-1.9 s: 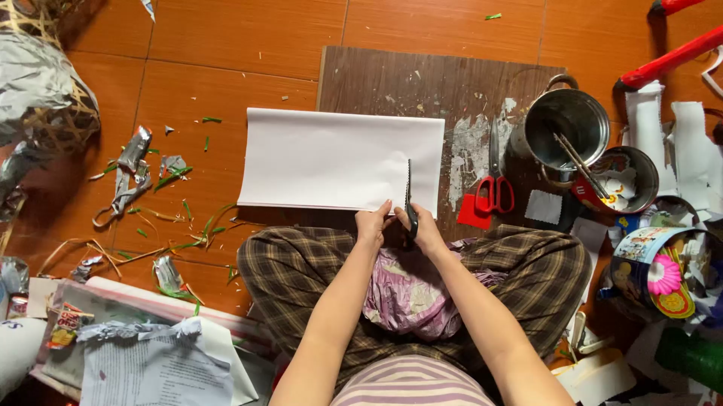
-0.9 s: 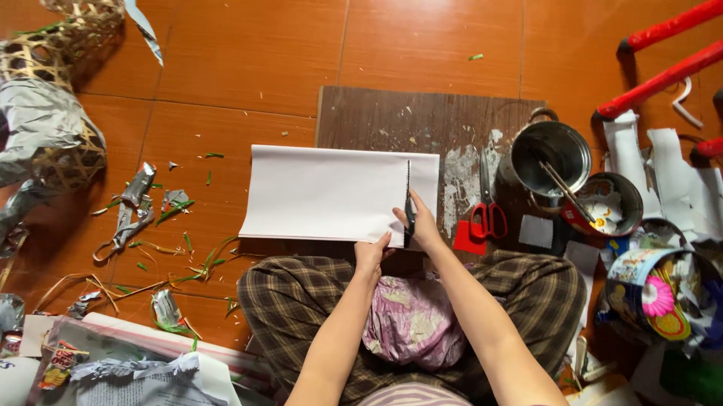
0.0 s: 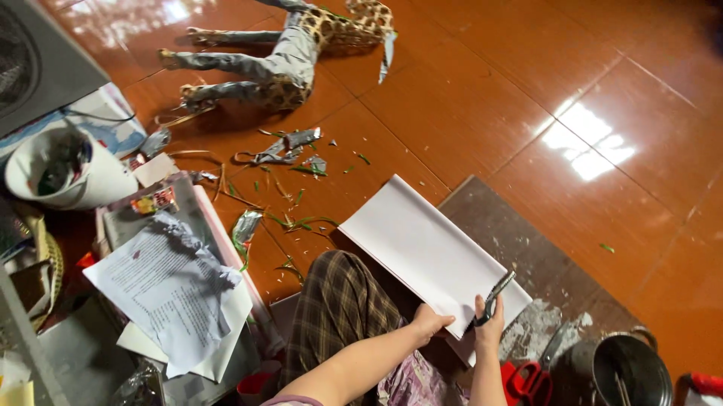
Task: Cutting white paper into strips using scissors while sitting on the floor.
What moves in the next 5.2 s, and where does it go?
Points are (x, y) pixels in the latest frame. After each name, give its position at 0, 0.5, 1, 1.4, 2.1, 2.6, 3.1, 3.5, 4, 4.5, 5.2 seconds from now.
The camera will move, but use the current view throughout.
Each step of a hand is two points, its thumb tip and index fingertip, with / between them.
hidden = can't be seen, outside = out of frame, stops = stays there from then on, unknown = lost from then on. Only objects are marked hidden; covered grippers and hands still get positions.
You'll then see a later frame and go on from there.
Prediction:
black-handled scissors: (490, 302) (488, 306) (493, 329) (496, 343) (459, 373) (457, 356) (456, 355) (448, 357) (462, 351) (478, 337) (480, 328)
left hand: (453, 320)/(450, 314) (453, 319)/(450, 313) (452, 305)/(450, 314) (437, 300)/(434, 300) (447, 303)/(437, 306) (446, 309)/(435, 312) (438, 311)/(429, 311) (435, 312)/(428, 313) (440, 322)/(431, 321) stops
right hand: (478, 298)/(495, 293) (474, 302)/(495, 297) (472, 333)/(512, 321) (482, 340)/(510, 328) (454, 373)/(456, 367) (443, 354)/(449, 352) (444, 349)/(448, 347) (431, 351)/(439, 347) (454, 341)/(467, 338) (467, 326)/(479, 323) (463, 311)/(482, 309)

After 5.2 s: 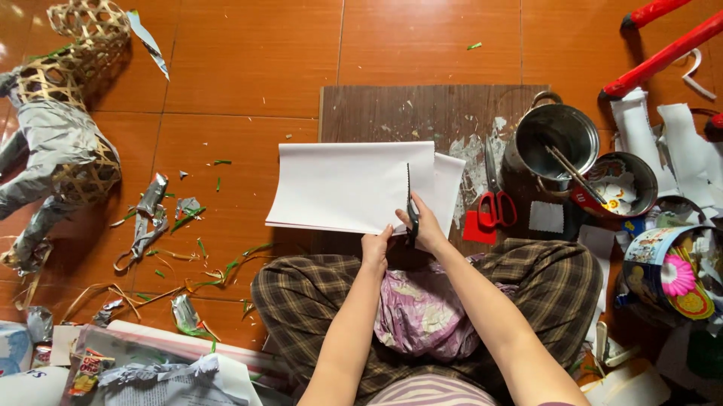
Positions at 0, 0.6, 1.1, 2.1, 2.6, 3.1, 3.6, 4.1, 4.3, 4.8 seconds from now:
folded white paper sheets: (352, 187) (346, 195) (350, 197) (338, 183) (342, 182) (350, 183) (360, 181) stops
black-handled scissors: (411, 210) (412, 198) (414, 192) (410, 203) (411, 200) (426, 198) (433, 194) stops
left hand: (392, 225)/(384, 226) (395, 231)/(387, 233) (398, 234)/(388, 234) (389, 211)/(392, 220) (396, 214)/(397, 220) (370, 204)/(379, 211) (372, 214)/(374, 218) stops
right hand: (387, 211)/(403, 192) (397, 189)/(413, 177) (395, 194)/(413, 175) (407, 219)/(413, 196) (405, 219)/(413, 196) (414, 214)/(431, 180) (424, 212)/(441, 184) (421, 211)/(436, 185) stops

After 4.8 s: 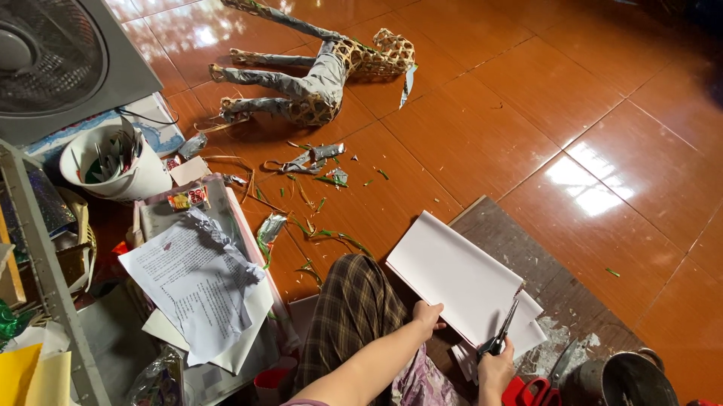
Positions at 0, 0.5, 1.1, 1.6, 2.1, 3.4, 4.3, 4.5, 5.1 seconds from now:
black-handled scissors: (500, 336) (501, 334) (501, 333) (500, 333) (497, 335) (505, 338) (511, 342) stops
right hand: (482, 345)/(507, 338) (484, 344)/(508, 337) (483, 343)/(507, 336) (482, 343)/(506, 336) (479, 343)/(504, 336) (490, 339)/(510, 335) (500, 353)/(516, 342) stops

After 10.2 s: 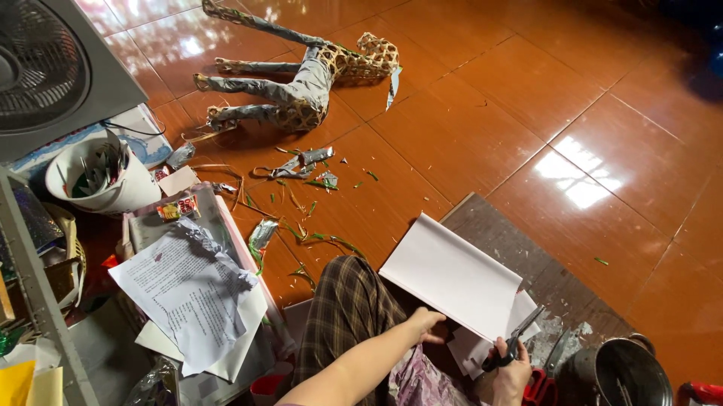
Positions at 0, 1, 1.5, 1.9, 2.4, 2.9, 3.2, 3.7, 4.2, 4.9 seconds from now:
black-handled scissors: (511, 343) (504, 343) (504, 349) (505, 343) (505, 345) (502, 345) (500, 353) (499, 342) (469, 274) (446, 301)
left hand: (446, 316)/(435, 316) (434, 308)/(433, 309) (442, 304)/(438, 305) (441, 302)/(441, 302) (442, 296)/(432, 304) (440, 300)/(439, 307) (436, 303)/(436, 300) (423, 303)/(414, 302) (424, 303)/(413, 304) (432, 307)/(429, 311)
right hand: (501, 340)/(510, 337) (489, 344)/(507, 343) (490, 349)/(508, 347) (490, 345)/(506, 343) (491, 344)/(508, 344) (490, 342)/(507, 339) (487, 347)/(504, 342) (481, 338)/(508, 337) (466, 287)/(475, 273) (438, 314)/(450, 300)

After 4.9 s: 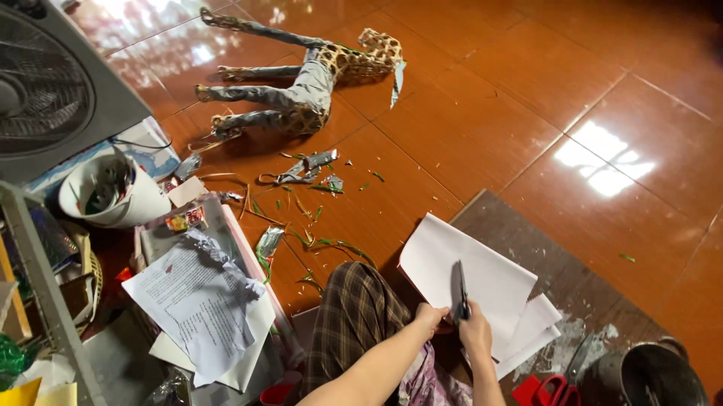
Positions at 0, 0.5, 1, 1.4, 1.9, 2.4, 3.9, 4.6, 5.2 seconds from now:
folded white paper sheets: (468, 282) (461, 271) stops
black-handled scissors: (462, 300) (505, 335) (498, 332) stops
right hand: (454, 314)/(466, 299) (497, 331)/(501, 334) (486, 331)/(497, 331) (485, 331)/(501, 332) stops

